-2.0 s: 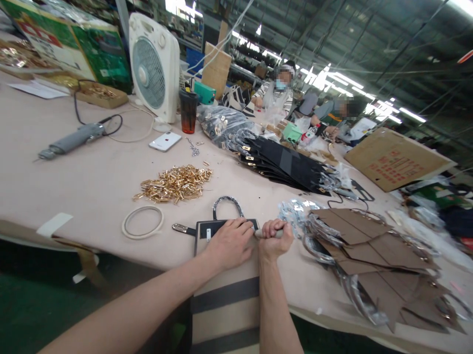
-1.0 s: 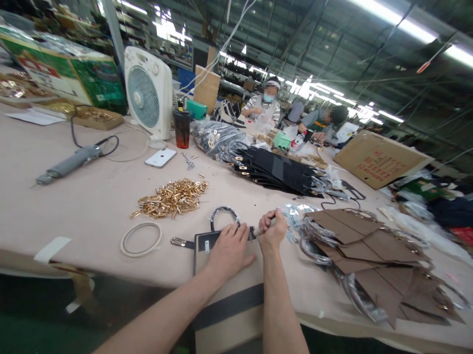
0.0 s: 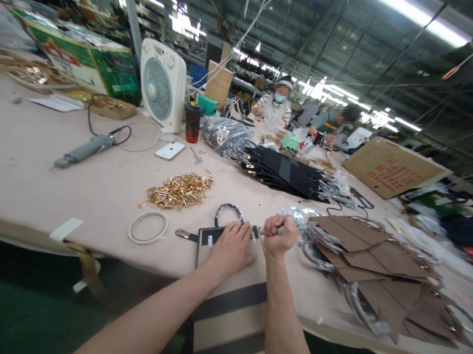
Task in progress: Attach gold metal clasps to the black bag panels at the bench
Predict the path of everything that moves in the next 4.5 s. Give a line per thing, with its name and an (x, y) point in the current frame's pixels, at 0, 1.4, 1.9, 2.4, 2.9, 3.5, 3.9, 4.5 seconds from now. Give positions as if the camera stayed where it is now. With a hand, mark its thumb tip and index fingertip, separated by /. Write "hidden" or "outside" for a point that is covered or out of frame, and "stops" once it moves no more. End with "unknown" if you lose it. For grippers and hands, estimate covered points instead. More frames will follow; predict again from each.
gray-handled hand tool: (271, 230) (247, 244) (241, 241) (243, 236) (241, 243) (235, 235) (245, 224) (241, 232)
left hand: (257, 254)/(253, 227) (232, 235)/(239, 233) (233, 235)/(239, 235) (237, 253)/(242, 234) (236, 253)/(240, 232) (232, 250)/(236, 240) (237, 254)/(239, 229) (238, 251)/(238, 230)
right hand: (283, 218)/(274, 228) (266, 234)/(254, 243) (255, 233)/(243, 239) (261, 222)/(249, 230) (260, 233)/(248, 242) (244, 222)/(234, 231) (260, 203)/(253, 213) (253, 214)/(245, 226)

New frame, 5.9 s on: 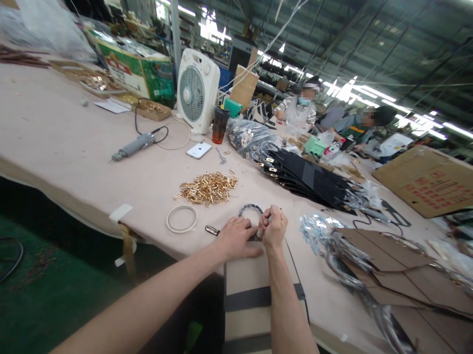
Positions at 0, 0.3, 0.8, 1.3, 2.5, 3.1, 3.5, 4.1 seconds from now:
beige bag panel with black stripes: (260, 295) (261, 297) (259, 297) (263, 299) (258, 299) (247, 300) (244, 301) (264, 294)
gray-handled hand tool: (265, 226) (263, 230) (259, 236) (280, 247) (228, 250) (242, 228) (231, 225) (236, 234)
left hand: (262, 253)/(256, 234) (260, 253)/(257, 236) (260, 253)/(257, 236) (261, 255)/(262, 231) (235, 239)/(239, 235) (239, 258)/(240, 229) (239, 257)/(239, 233) (236, 255)/(242, 231)
right hand: (272, 206)/(267, 218) (268, 213)/(262, 227) (274, 222)/(268, 236) (295, 232)/(285, 244) (253, 239)/(243, 250) (261, 207)/(253, 219) (240, 207)/(235, 221) (248, 218)/(241, 235)

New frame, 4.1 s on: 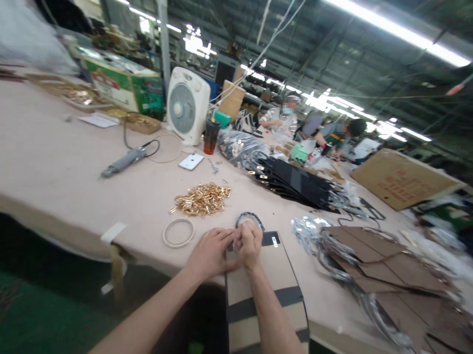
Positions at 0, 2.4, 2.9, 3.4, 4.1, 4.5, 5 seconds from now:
beige bag panel with black stripes: (268, 295) (266, 309) stops
gray-handled hand tool: (240, 241) hidden hidden (300, 261) stops
long strip of masking tape: (116, 265) (110, 281) (101, 239) (40, 289) (126, 317) (85, 315) (188, 325)
left hand: (237, 262)/(241, 238) (98, 229)/(95, 239) (107, 235)/(99, 238) (125, 239)/(128, 228) (107, 273)/(121, 263) (27, 264)/(53, 260) (209, 285)/(212, 282)

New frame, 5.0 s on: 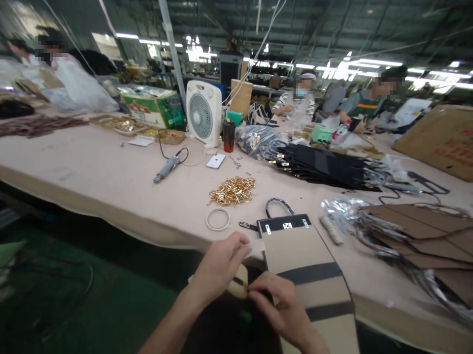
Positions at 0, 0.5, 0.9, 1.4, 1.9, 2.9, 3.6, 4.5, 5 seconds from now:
long strip of masking tape: (238, 283) (230, 285) (228, 283) (263, 288) (263, 275) (264, 271) (256, 275) (260, 281) (262, 277)
left hand: (250, 248)/(252, 248) (278, 260)/(280, 263) (279, 263)/(279, 268) (280, 254)/(280, 265) (283, 243)/(284, 252) (283, 243)/(287, 247) (273, 251)/(277, 224) (279, 251)/(280, 257) (279, 248)/(280, 253)
right hand: (254, 298)/(250, 298) (287, 262)/(282, 262) (285, 265)/(282, 265) (293, 267)/(291, 274) (315, 217)/(313, 220) (304, 222)/(301, 212) (299, 226)/(297, 219) (283, 249)/(280, 252) (299, 236)/(297, 237)

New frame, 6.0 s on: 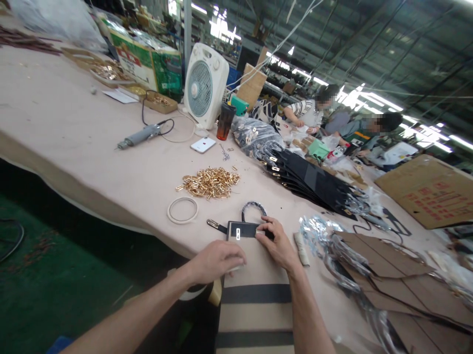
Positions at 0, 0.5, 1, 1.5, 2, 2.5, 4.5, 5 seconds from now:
long strip of masking tape: (213, 290) (216, 288) (212, 293) (209, 295) (211, 296) (208, 298) (26, 270) hidden
left hand: (244, 261)/(245, 267) (245, 258)/(247, 260) (233, 263)/(247, 236) (238, 263)/(247, 253) (242, 267)/(239, 275) (241, 272)/(241, 277) (83, 187)/(100, 186) unknown
right hand: (259, 233)/(258, 229) (261, 225)/(258, 224) (259, 249)/(255, 240) (245, 261)/(239, 262) (245, 264)/(243, 270) (252, 241)/(250, 241) unknown

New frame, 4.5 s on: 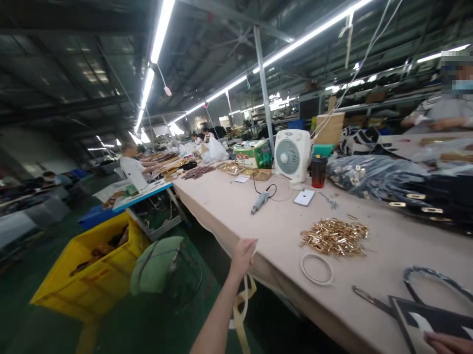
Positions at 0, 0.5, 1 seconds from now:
beige bag panel with black stripes: (447, 336) (447, 336) outside

